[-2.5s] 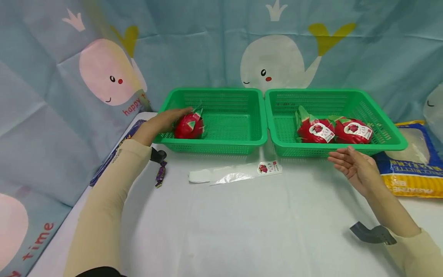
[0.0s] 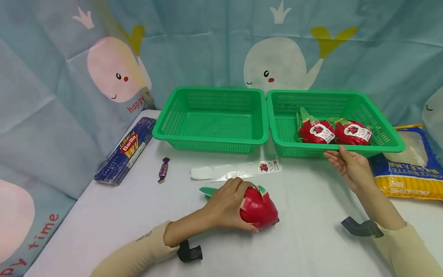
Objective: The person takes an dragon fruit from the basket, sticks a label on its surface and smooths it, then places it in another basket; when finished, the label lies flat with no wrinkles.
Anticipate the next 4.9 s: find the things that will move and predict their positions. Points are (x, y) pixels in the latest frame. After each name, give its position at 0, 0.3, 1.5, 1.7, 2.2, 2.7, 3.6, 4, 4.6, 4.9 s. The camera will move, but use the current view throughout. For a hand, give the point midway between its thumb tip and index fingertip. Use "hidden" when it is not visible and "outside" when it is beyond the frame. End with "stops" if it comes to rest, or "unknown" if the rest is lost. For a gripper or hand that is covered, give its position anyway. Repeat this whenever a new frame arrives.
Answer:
white and red fruit label sticker: (269, 166) (269, 166) (269, 166) (269, 166) (264, 173) (263, 173) (261, 172) (267, 178) (258, 180) (258, 182)
white label backing strip: (236, 170) (236, 170) (236, 170) (236, 170) (235, 170) (232, 168) (223, 168) stops
left hand: (252, 211) (252, 211) (232, 167) (229, 170) (233, 167) (230, 164) (225, 162) (220, 165) (250, 172) (249, 177)
right hand: (336, 151) (330, 154) (255, 166) (255, 170) (253, 170) (251, 170) (258, 173) (261, 172) (248, 175) (250, 174)

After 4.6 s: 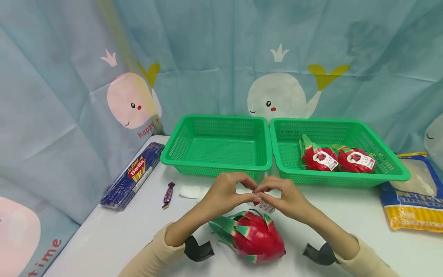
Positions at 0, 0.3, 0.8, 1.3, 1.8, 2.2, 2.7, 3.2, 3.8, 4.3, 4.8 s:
red dragon fruit: (255, 235) (255, 235) (255, 235) (255, 235) (257, 227) (257, 228) (256, 228) (254, 214) (254, 214) (253, 218) (253, 217)
white and red fruit label sticker: (262, 203) (262, 204) (257, 190) (268, 218) (272, 236) (271, 234) (268, 235) (258, 205) (258, 204) (260, 210) (259, 210)
left hand: (254, 195) (253, 199) (246, 187) (253, 218) (254, 234) (261, 229) (259, 239) (253, 222) (250, 214) (250, 220) (254, 226)
right hand: (252, 197) (254, 196) (264, 188) (275, 212) (275, 228) (276, 229) (276, 235) (264, 218) (263, 217) (263, 221) (262, 222)

